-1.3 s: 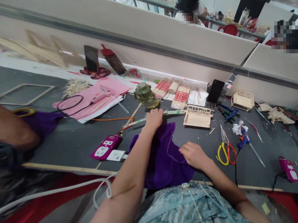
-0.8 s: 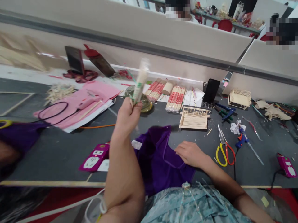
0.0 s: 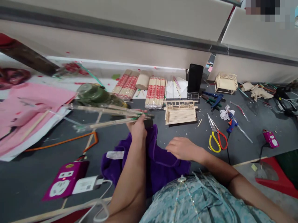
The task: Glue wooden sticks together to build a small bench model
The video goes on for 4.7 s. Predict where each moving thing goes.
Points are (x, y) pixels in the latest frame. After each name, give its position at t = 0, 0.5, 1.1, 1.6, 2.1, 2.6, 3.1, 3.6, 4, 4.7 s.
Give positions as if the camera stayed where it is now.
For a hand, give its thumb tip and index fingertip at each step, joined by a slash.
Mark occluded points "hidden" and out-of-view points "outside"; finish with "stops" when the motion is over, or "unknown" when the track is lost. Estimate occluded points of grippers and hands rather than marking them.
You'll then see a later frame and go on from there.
bunch of chopsticks in green-printed wrappers: (112, 116) (134, 87) (151, 88) (149, 91) stops
left hand: (146, 115)/(141, 113) (143, 102)/(139, 100) (153, 97)/(149, 92) (160, 114)/(161, 114) (182, 139)/(192, 133) (168, 130)/(159, 118) (155, 105)/(155, 105) (162, 101)/(162, 99) (165, 101)/(165, 99) (169, 102)/(170, 101)
right hand: (168, 152)/(169, 152) (187, 139)/(186, 139) (203, 129)/(200, 129) (190, 134)/(188, 137) (172, 161)/(167, 149) (225, 122)/(222, 123) (219, 126)/(218, 128) (218, 126)/(217, 129) (222, 124)/(221, 126) (187, 98)/(186, 101)

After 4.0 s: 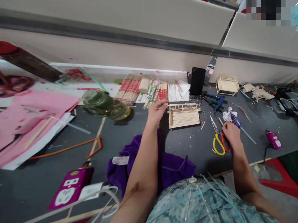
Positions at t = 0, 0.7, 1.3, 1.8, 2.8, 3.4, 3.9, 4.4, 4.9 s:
left hand: (168, 104)/(168, 102) (172, 105)/(173, 103) (175, 104)/(177, 103) stops
right hand: (225, 125)/(224, 127) (190, 100)/(189, 103) (189, 102)/(188, 105) (191, 101)/(189, 103) (193, 103)/(192, 105) (193, 103)/(191, 106) (196, 101)/(195, 103) (193, 103)/(191, 105) (193, 103)/(191, 106)

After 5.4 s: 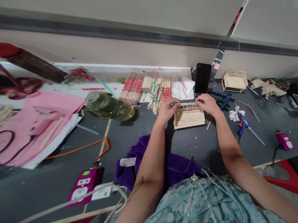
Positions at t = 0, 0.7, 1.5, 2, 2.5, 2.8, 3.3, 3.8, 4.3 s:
short wooden stick: (188, 102) (187, 101) (201, 141) (197, 137) (202, 139) (208, 138) (215, 133) (223, 124) (227, 121)
left hand: (179, 103)/(180, 105) (178, 101)/(180, 104) (202, 142)/(200, 142) (201, 138)/(197, 136) (206, 140)/(203, 140) (211, 138)/(208, 138) (219, 134)/(215, 135) (227, 124)/(223, 125) (230, 119)/(226, 120)
right hand: (198, 102)/(196, 105) (197, 101)/(196, 104) (218, 129)/(216, 131) (234, 135)/(234, 136) (240, 126)/(242, 129) (244, 125)/(245, 127) (241, 126)/(242, 125) (242, 124)/(239, 123) (239, 124)/(237, 122)

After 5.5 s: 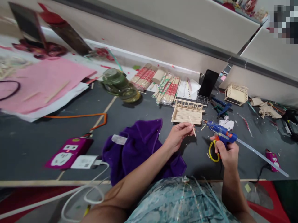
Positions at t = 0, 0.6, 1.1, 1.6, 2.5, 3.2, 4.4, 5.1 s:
short wooden stick: (192, 126) (187, 125) (189, 126) (189, 125) (189, 125) (188, 123) (187, 122) (187, 121)
blue hot glue gun: (223, 133) (208, 130) (209, 129) (209, 128) (209, 129) stops
left hand: (195, 127)/(193, 128) (189, 126)/(187, 127) (191, 126)/(188, 128) (191, 126)/(189, 127) (191, 126)/(188, 127) (190, 125)/(188, 126) (189, 123)/(187, 123) (189, 122)/(186, 123)
right hand: (216, 141)/(212, 139) (204, 138)/(202, 137) (203, 137)/(202, 137) (204, 137)/(204, 138) (205, 139)/(203, 139) stops

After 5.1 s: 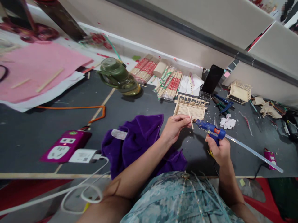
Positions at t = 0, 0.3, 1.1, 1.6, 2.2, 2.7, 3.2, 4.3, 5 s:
short wooden stick: (190, 118) (191, 118) (190, 118) (189, 117) (189, 116) (188, 116) (187, 115) (188, 115) (184, 101)
blue hot glue gun: (211, 129) (212, 129) (211, 130) (211, 130) (211, 131) (211, 132) (212, 134) (216, 134) (236, 127)
left hand: (192, 119)/(189, 120) (193, 120)/(190, 120) (193, 119)/(189, 119) (192, 118)/(188, 119) (191, 118)/(187, 118) (190, 118)/(187, 117) (190, 117)/(186, 116) (191, 117)/(187, 116) (185, 103)/(183, 101)
right hand: (207, 138)/(206, 138) (207, 138)/(205, 137) (207, 138)/(205, 138) (207, 138)/(205, 138) (208, 139)/(206, 138) (209, 141)/(207, 139) (209, 142)/(207, 139) (212, 141)/(212, 140) (236, 129)/(233, 133)

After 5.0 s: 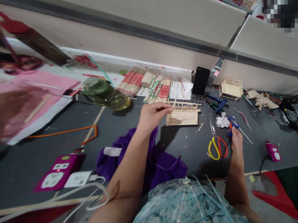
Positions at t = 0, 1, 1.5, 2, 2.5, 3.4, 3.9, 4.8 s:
short wooden stick: (173, 107) (187, 101) (187, 102) (187, 102) (187, 102) (187, 102) (183, 103) (182, 103)
left hand: (174, 109)/(171, 107) (179, 101)/(181, 102) (180, 100)/(182, 102) (181, 101)/(183, 103) (181, 102)/(183, 102) (181, 102)/(183, 103) (176, 103)/(177, 103) (172, 103)/(174, 102)
right hand: (232, 126)/(230, 130) (192, 100)/(191, 102) (192, 101)/(191, 103) stops

